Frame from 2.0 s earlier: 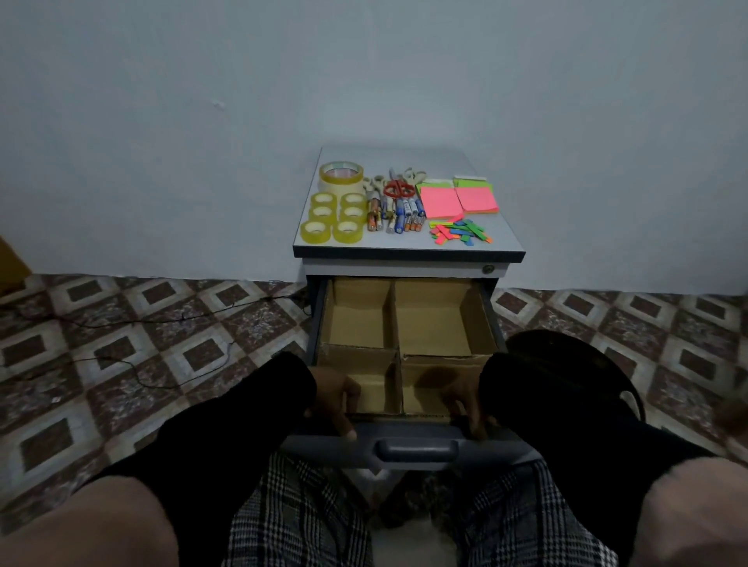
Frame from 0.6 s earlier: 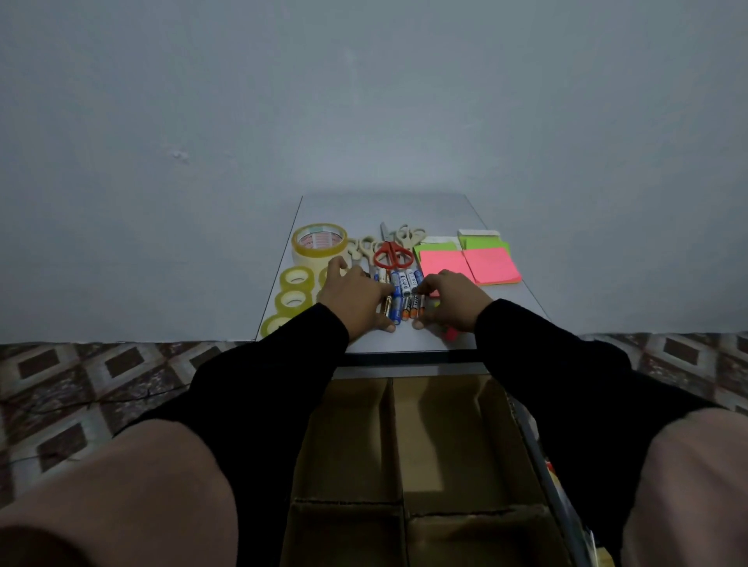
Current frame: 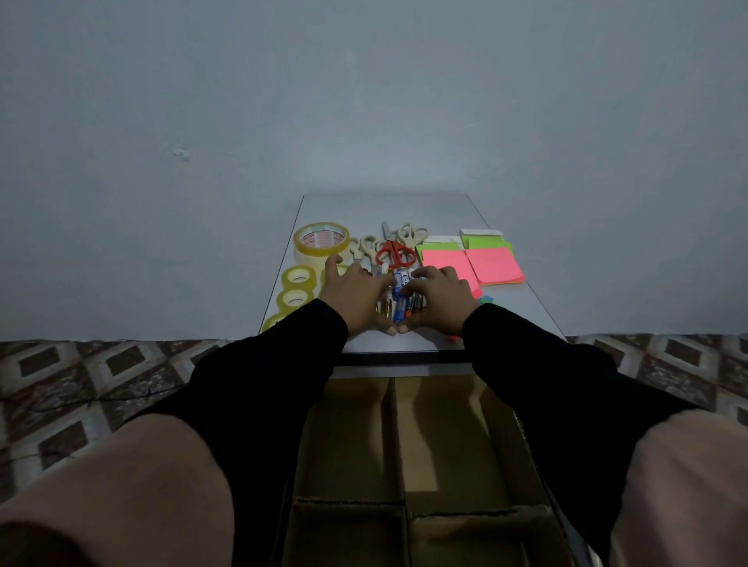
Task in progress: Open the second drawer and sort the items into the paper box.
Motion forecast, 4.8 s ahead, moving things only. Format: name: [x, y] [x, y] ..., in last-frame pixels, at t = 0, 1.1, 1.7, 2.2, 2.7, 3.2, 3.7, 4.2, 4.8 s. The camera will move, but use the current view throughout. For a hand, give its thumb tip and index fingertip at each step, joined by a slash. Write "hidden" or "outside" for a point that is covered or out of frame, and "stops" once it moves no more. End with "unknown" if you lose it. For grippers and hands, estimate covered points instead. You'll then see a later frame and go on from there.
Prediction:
bunch of gold and blue batteries: [400, 309] [390, 312] [400, 315] [398, 317] [391, 354] [332, 555] [317, 558] [304, 560] [311, 557]
bunch of orange and gold batteries: [382, 307] [371, 307] [382, 303] [383, 310] [365, 355] [245, 508] [180, 523] [187, 521] [285, 541]
left hand: [403, 328]/[395, 280] [371, 319]/[361, 293] [395, 319]/[386, 284] [391, 327]/[383, 297] [372, 377]/[369, 326] [249, 522]/[245, 464] [194, 537]/[189, 482] [201, 537]/[196, 479] [297, 559]/[296, 497]
right hand: [398, 322]/[400, 287] [384, 327]/[384, 291] [397, 326]/[394, 296] [395, 332]/[392, 299] [386, 372]/[381, 326] outside/[324, 513] [317, 537]/[309, 502] [305, 551]/[314, 551] [353, 564]/outside

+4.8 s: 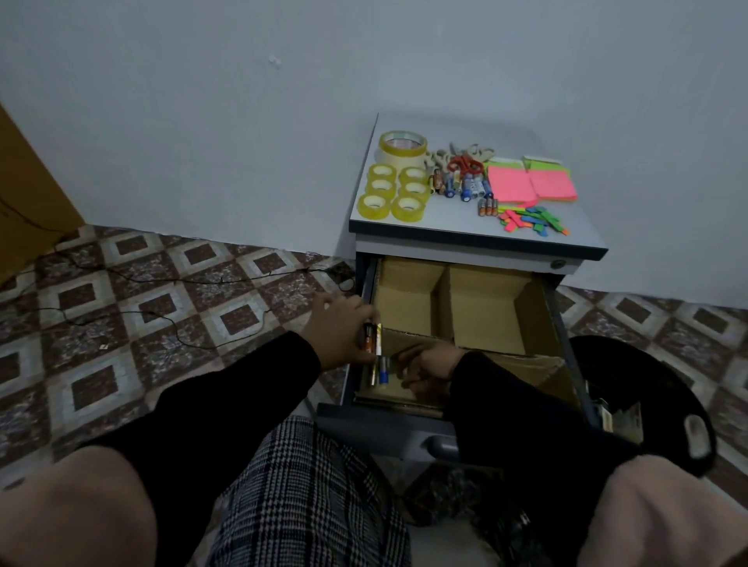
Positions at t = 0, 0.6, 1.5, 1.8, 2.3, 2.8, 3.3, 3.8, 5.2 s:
bunch of orange and gold batteries: [373, 339] hidden hidden hidden [394, 371] stops
bunch of blue and silver batteries: [451, 185] [451, 185] [451, 185] [451, 185] [451, 185] [451, 185] [453, 182] [452, 185] [422, 302]
bunch of orange and black batteries: [438, 181] [438, 181] [438, 181] [438, 181] [438, 181] [438, 181] [439, 180] [443, 179] [393, 292]
left hand: [379, 352]/[379, 319] [409, 365]/[417, 353] [393, 367]/[397, 368] [415, 365]/[410, 353] [452, 231]/[442, 226] [441, 193]/[435, 170] [445, 197]/[443, 171] [447, 197]/[438, 179] [405, 314]/[399, 275]
right hand: [412, 373]/[400, 371] [452, 336]/[441, 327] [459, 337]/[451, 328] [470, 322]/[462, 314] [489, 235]/[483, 227] [486, 187]/[485, 180] [447, 196]/[453, 166] [446, 199]/[452, 187] [424, 311]/[415, 285]

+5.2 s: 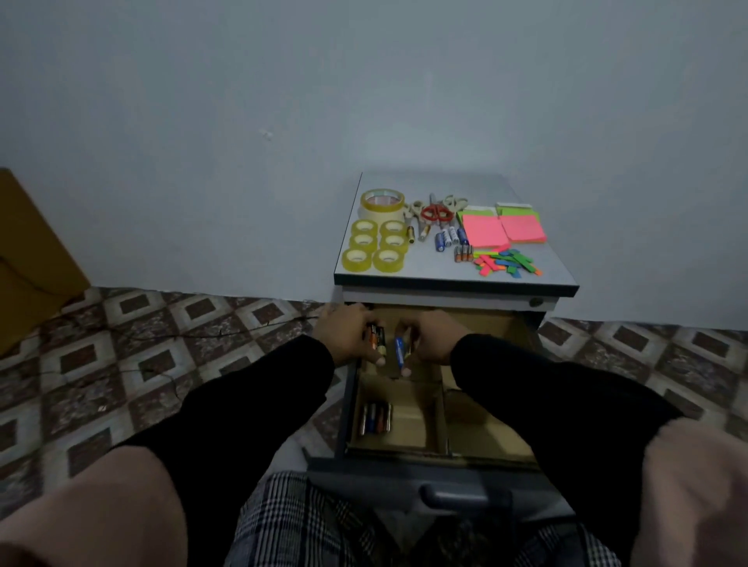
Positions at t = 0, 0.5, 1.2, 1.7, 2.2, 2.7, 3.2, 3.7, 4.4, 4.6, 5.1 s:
bunch of blue and silver batteries: [403, 348] [395, 413] [398, 421] stops
bunch of orange and black batteries: [375, 340] [328, 387] [328, 384] [346, 382] [408, 417] [425, 433] [426, 434] [422, 426] [417, 414] [417, 414] hidden
left hand: [387, 361]/[381, 323] [340, 408]/[336, 372] [340, 404]/[335, 369] [357, 405]/[355, 365] [414, 430]/[420, 392] [430, 425]/[424, 412] [423, 419]/[428, 411] [422, 431]/[422, 418] [426, 304]/[414, 306] [420, 260]/[416, 254] [418, 245]/[421, 215]
right hand: [405, 357]/[396, 332] [404, 404]/[391, 395] [400, 419]/[407, 415] [400, 418]/[391, 421] [452, 374]/[443, 365] [480, 384]/[473, 377] [485, 382]/[479, 374] [479, 372]/[473, 364] [471, 298]/[465, 293] [468, 262]/[464, 254] [456, 233]/[449, 216]

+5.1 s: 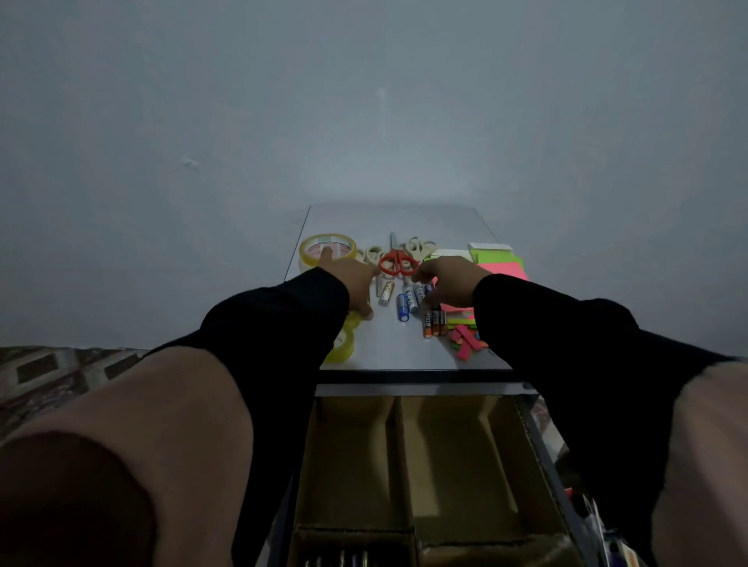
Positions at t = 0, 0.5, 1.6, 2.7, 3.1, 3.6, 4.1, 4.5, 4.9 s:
bunch of gold and silver batteries: [375, 295] [385, 292] hidden [295, 546] outside outside [250, 565] stops
bunch of blue and white batteries: [407, 304] [404, 305] [399, 312] outside outside outside outside outside outside
left hand: [375, 313]/[377, 269] [386, 307]/[389, 271] [387, 317]/[380, 305] outside/[293, 520] outside/[235, 544] outside/[252, 537] outside/[251, 537] outside/[255, 541] outside/[252, 536]
right hand: [423, 298]/[413, 273] [406, 313]/[403, 285] [399, 330]/[400, 308] outside outside outside outside outside outside

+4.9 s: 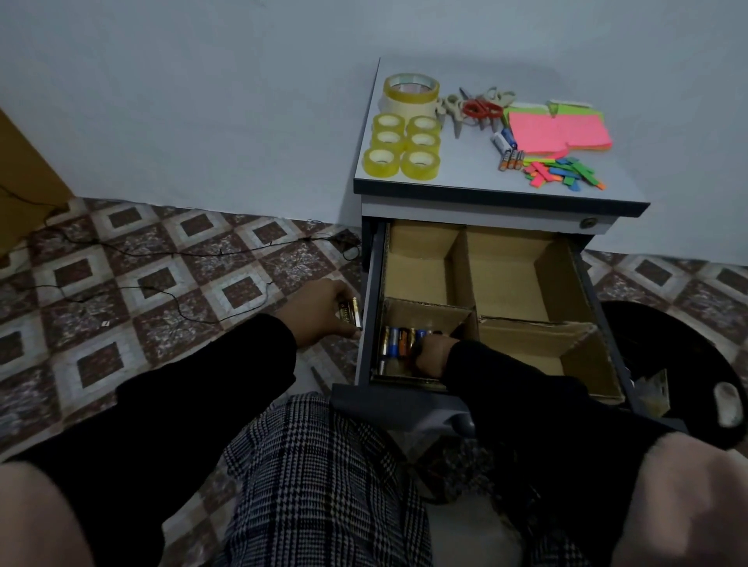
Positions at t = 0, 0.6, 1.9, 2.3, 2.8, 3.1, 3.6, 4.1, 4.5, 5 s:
bunch of gold and silver batteries: [352, 312] [365, 311] [368, 312] [392, 301] hidden hidden hidden hidden hidden hidden
left hand: [361, 331]/[353, 298] [374, 333]/[368, 293] [382, 334]/[381, 270] [396, 322]/[398, 251] [359, 318]/[370, 286] [365, 327]/[376, 292] [390, 282]/[399, 257] [455, 185]/[453, 162] [493, 146]/[489, 125] [498, 150]/[488, 134]
right hand: [414, 356]/[417, 353] [408, 359]/[413, 359] [409, 349]/[406, 357] [390, 312]/[386, 314] [415, 356]/[419, 344] [411, 344]/[410, 332] [450, 300]/[444, 304] [535, 177]/[531, 175] [537, 128]/[520, 127] [512, 138]/[498, 130]

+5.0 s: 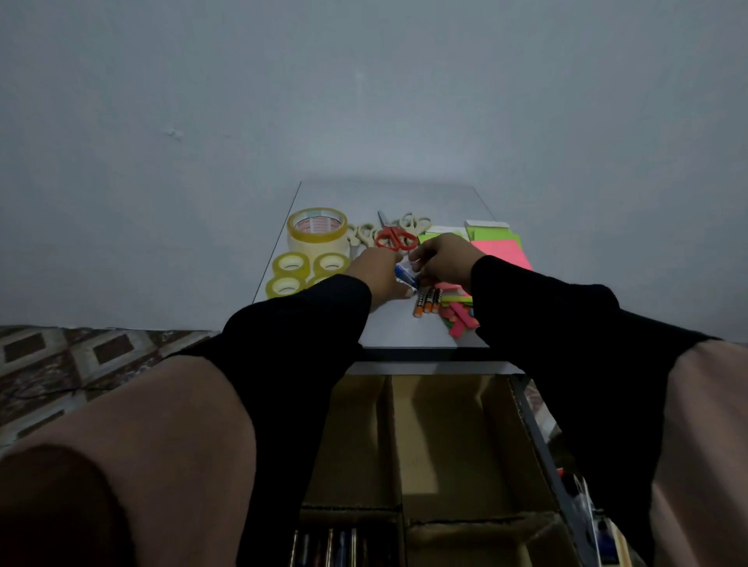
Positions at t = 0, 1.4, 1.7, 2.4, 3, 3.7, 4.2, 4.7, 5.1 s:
white battery: [401, 278] [345, 394] [316, 534] [254, 553] [311, 555] outside outside stops
blue battery: [409, 276] [379, 369] [363, 555] outside outside stops
left hand: [413, 290]/[403, 269] [352, 427]/[342, 372] outside/[309, 498] outside/[252, 532] outside/[307, 520] [252, 548]/[267, 503] [296, 486]/[296, 450] [385, 349]/[376, 312] [419, 322]/[409, 280]
right hand: [426, 275]/[413, 264] [383, 403]/[376, 351] outside/[364, 541] [319, 550]/outside [311, 560]/outside unknown

